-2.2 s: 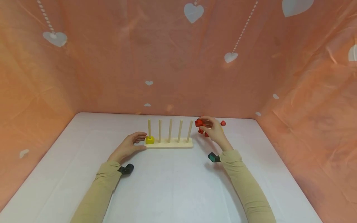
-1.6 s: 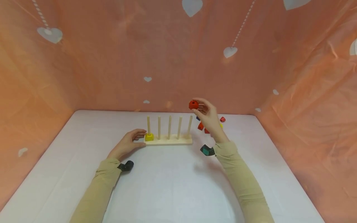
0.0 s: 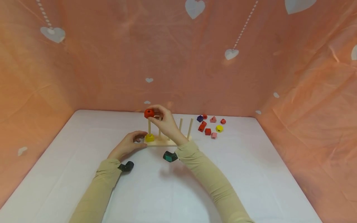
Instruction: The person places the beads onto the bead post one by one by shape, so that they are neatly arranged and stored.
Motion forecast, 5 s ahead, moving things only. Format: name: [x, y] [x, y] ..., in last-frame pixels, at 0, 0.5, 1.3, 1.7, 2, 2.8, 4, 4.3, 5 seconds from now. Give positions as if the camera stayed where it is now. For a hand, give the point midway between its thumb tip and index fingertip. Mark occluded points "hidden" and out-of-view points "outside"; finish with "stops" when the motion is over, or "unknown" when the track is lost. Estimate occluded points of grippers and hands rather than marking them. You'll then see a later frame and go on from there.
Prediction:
red hexagonal bead: [149, 113] [149, 118] [149, 131] stops
right hand: [146, 114] [146, 117] [147, 130] [148, 133] [151, 133] [168, 133] [219, 118] [219, 122] [218, 126]

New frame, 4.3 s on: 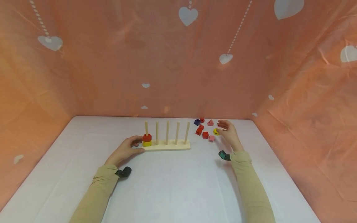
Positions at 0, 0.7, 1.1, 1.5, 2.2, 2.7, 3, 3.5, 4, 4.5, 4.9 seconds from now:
yellow hexagonal bead: [216, 131] [217, 131] [217, 131] [216, 132] [216, 133] [215, 133] [215, 133] [215, 134] [215, 134] [214, 122] [198, 116]
right hand: [216, 125] [215, 129] [215, 129] [214, 131] [213, 131] [213, 132] [213, 132] [213, 132] [212, 132] [211, 121] [196, 115]

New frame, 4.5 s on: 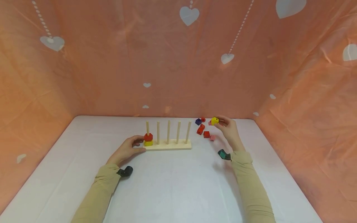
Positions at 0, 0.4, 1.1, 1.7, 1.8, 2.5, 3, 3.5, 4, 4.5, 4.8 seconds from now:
yellow hexagonal bead: [215, 121] [199, 115] [164, 113] [152, 119] [152, 119] [149, 118] [148, 125] [148, 130] stops
right hand: [212, 120] [197, 114] [162, 113] [150, 118] [149, 118] [147, 117] [146, 121] [147, 127] [147, 131] [151, 133] [155, 136]

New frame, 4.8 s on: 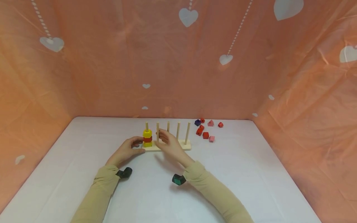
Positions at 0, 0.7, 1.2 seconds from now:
right hand: [154, 136] [184, 148] unknown

